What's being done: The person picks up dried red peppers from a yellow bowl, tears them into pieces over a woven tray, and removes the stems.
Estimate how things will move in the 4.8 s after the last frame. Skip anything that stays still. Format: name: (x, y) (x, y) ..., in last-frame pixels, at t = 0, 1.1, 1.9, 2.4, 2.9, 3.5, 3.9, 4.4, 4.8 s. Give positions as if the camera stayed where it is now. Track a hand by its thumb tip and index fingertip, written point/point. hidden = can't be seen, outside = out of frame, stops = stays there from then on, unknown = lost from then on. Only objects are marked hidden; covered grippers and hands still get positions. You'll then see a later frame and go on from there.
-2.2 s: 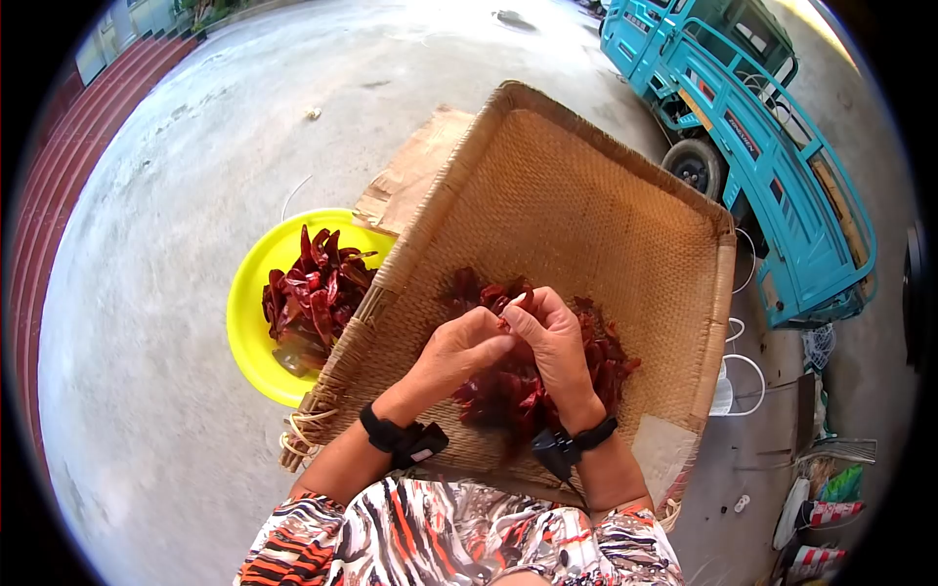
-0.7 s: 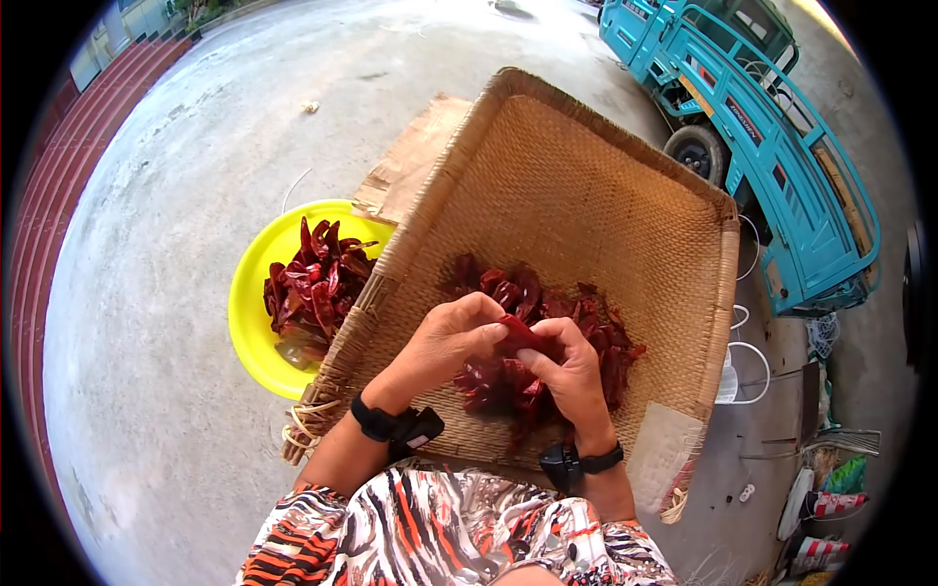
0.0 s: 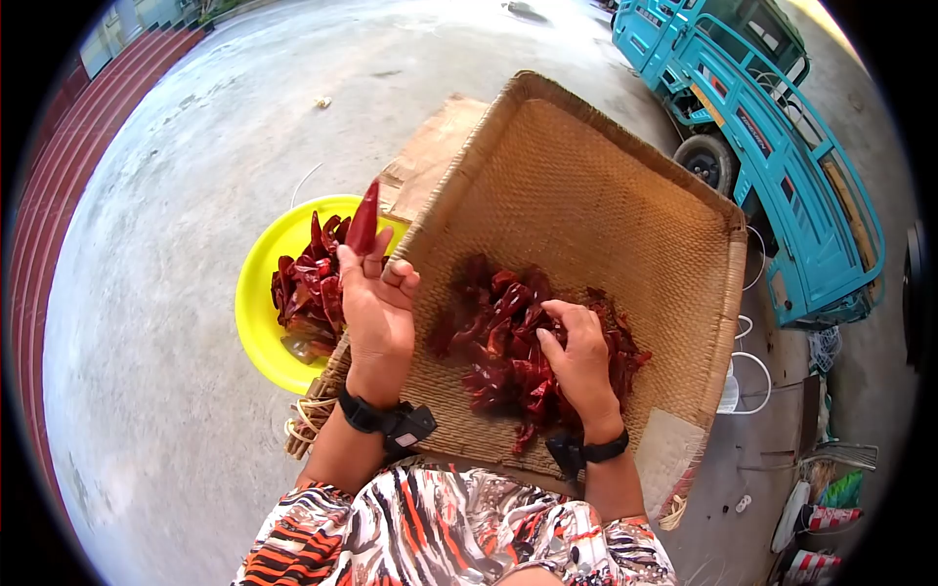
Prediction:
dried red pepper: hidden hidden (519, 301) (532, 306) (545, 316) (334, 239) hidden hidden hidden
dried red pepper: hidden hidden hidden hidden hidden hidden (501, 288) (518, 307) (514, 306)
left hand: (341, 249)/(370, 233) (519, 318)/(520, 315) (349, 246)/(375, 234) (466, 285)/(470, 274) (521, 332)/(519, 329) (358, 250)/(384, 239) (455, 280)/(459, 272) (501, 301)/(499, 303) (490, 295)/(494, 300)
right hand: (547, 332)/(550, 306) (589, 317)/(586, 314) (521, 311)/(520, 284) (548, 321)/(556, 310) (552, 313)/(544, 308) (539, 306)/(544, 286) (510, 296)/(505, 280) (507, 318)/(520, 286) (508, 323)/(521, 290)

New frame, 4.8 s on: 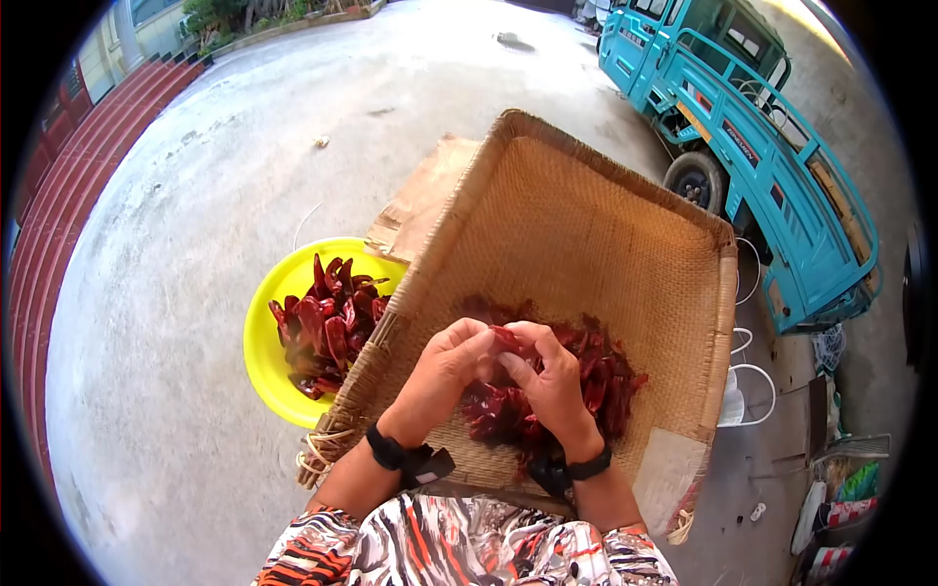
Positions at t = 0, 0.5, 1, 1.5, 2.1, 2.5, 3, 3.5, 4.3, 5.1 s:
dried red pepper: (507, 341) (367, 285) hidden hidden hidden hidden hidden hidden hidden hidden
dried red pepper: hidden hidden (496, 351) (513, 338) (492, 318) hidden hidden hidden hidden hidden
dried red pepper: hidden hidden hidden hidden hidden (500, 324) (491, 321) (498, 334) (505, 345) (363, 282)
left hand: (484, 332)/(489, 337) (336, 290)/(359, 277) (400, 295)/(399, 276) (501, 351)/(499, 335) (474, 323)/(478, 323) (393, 297)/(401, 284) (453, 317)/(447, 302) (470, 318)/(477, 317) (492, 341)/(489, 328) (361, 292)/(353, 280)
right hand: (502, 357)/(513, 326) (502, 345)/(504, 322) (488, 352)/(493, 345) (522, 339)/(528, 322) (523, 340)/(524, 330) (499, 333)/(504, 306) (491, 336)/(496, 314) (520, 343)/(524, 328) (525, 354)/(525, 345) (487, 395)/(492, 382)

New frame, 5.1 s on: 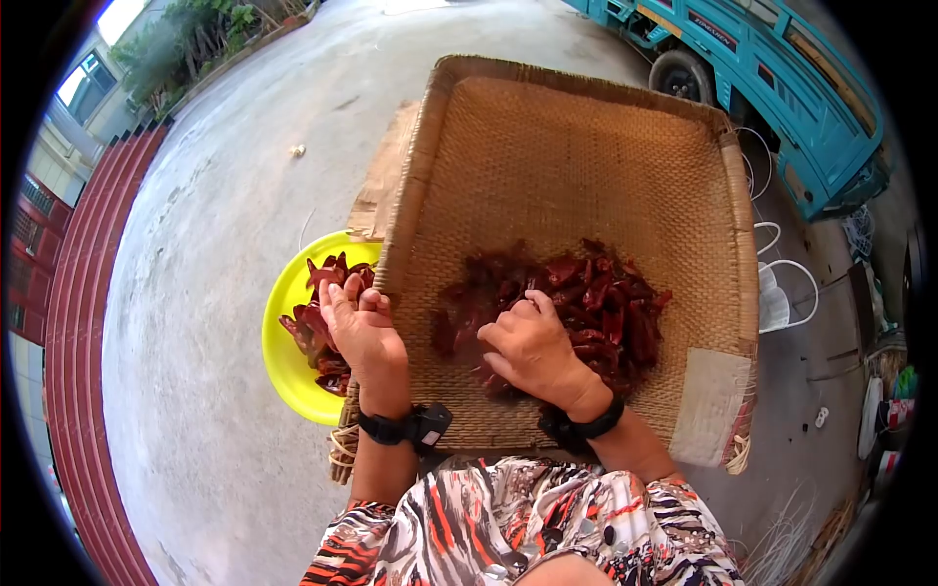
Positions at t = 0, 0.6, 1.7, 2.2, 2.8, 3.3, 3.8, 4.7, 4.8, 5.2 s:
dried red pepper: hidden hidden hidden (503, 293) (315, 291) hidden hidden hidden hidden hidden
dried red pepper: hidden hidden (443, 335) (443, 335) (443, 335) (449, 326) (513, 332) hidden hidden hidden
left hand: (335, 285)/(329, 275) (506, 319)/(503, 305) (411, 278)/(414, 264) (488, 302)/(488, 296) (316, 285)/(338, 270) (459, 339)/(437, 321) (505, 341)/(510, 327) (378, 272)/(339, 243) (448, 272)/(440, 239) (510, 273)/(517, 244)
right hand: (491, 352)/(491, 338) (513, 301)/(524, 277) (484, 335)/(474, 324) (516, 297)/(516, 281) (540, 285)/(531, 271) (524, 302)/(519, 287) (527, 331)/(529, 313) (581, 321)/(578, 310) (578, 323)/(575, 312) (564, 334)/(562, 321)

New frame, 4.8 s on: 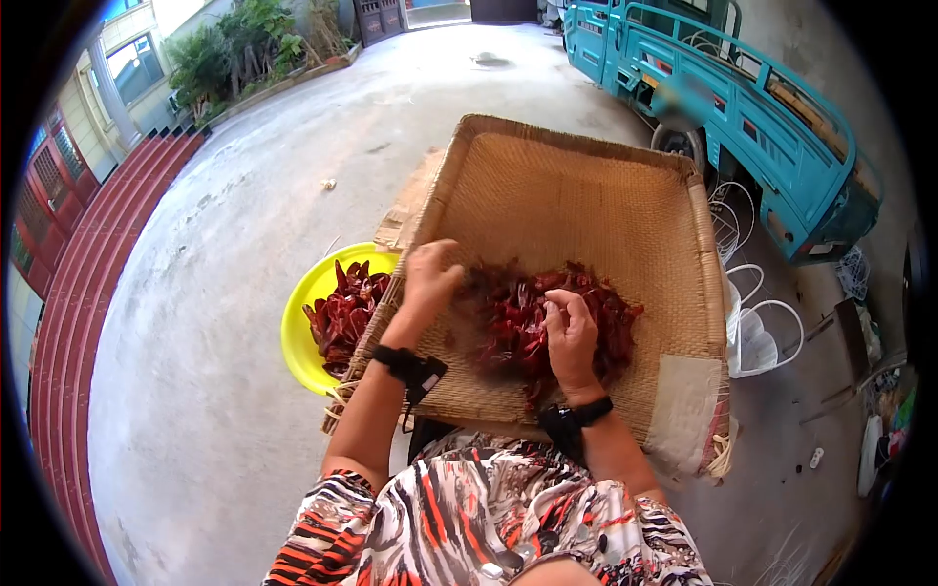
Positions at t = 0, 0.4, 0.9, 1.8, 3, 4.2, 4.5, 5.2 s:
dried red pepper: hidden hidden hidden hidden hidden hidden (532, 291) (484, 259)
left hand: (454, 267)/(451, 242) (504, 281)/(511, 259) (492, 306)/(501, 297) (493, 303)/(496, 289) (493, 301)/(494, 292) (534, 316)/(532, 302) (513, 279)/(513, 288) (458, 257)/(476, 252)
right hand: (553, 305)/(551, 296) (541, 311)/(540, 300) (546, 308)/(545, 301) (517, 322)/(519, 312) (511, 320)/(512, 306) (583, 294)/(579, 285) (561, 299)/(564, 288) (565, 299)/(568, 285)

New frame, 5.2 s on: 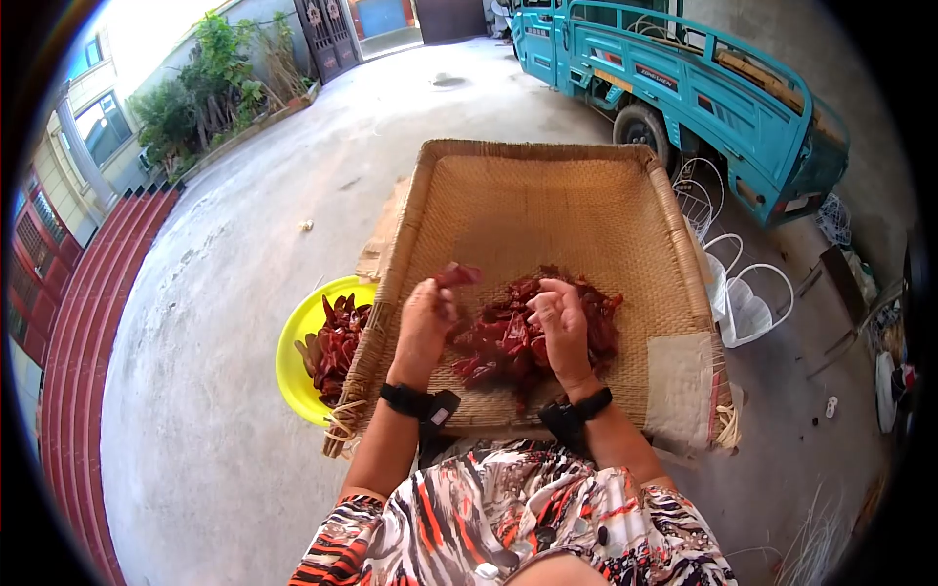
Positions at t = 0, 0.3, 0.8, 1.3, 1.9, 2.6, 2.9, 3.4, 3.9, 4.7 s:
dried red pepper: (457, 275) (332, 289) hidden hidden hidden hidden hidden hidden hidden hidden
dried red pepper: hidden hidden hidden hidden hidden (453, 319) (458, 319) (500, 313) (505, 315) hidden
left hand: (433, 277)/(449, 270) (324, 305)/(341, 288) (516, 296)/(514, 272) (512, 292)/(511, 286) (495, 300)/(498, 299) (385, 281)/(377, 267) (454, 330)/(452, 310) (488, 317)/(489, 317) (492, 311)/(497, 308) (334, 283)/(329, 278)
right hand: (539, 300)/(541, 286) (570, 289)/(567, 279) (563, 293)/(562, 281) (556, 295)/(566, 274) (542, 299)/(537, 292) (554, 296)/(558, 282) (551, 300)/(553, 285) (527, 310)/(531, 293) (516, 316)/(517, 306) (536, 302)/(530, 297)

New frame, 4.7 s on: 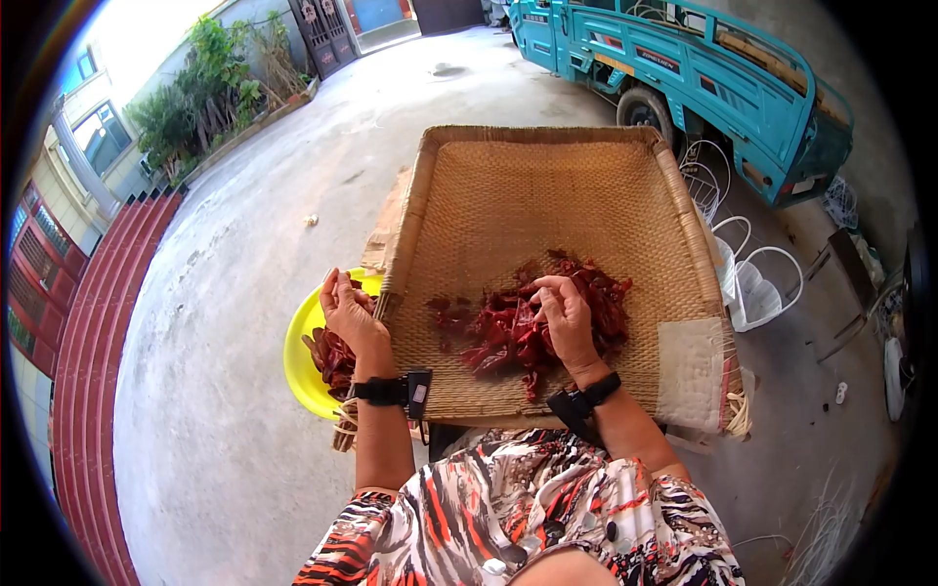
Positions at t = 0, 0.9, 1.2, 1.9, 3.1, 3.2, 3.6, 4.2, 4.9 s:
dried red pepper: hidden (455, 312) (494, 309) (366, 249) hidden hidden hidden hidden hidden
dried red pepper: hidden hidden hidden hidden hidden hidden hidden (462, 307) (512, 309)
left hand: (338, 277)/(333, 271) (441, 323)/(445, 312) (478, 308)/(478, 312) (366, 266)/(375, 265) (398, 272)/(393, 267) (365, 275)/(361, 271) (428, 297)/(414, 277) (454, 316)/(457, 305) (510, 327)/(513, 313)
right hand: (544, 289)/(537, 284) (541, 294)/(537, 285) (522, 308)/(524, 291) (538, 291)/(535, 277) (526, 300)/(521, 293) (526, 300)/(521, 294) (526, 303)/(520, 295) (524, 306)/(518, 299) (522, 305)/(523, 303)

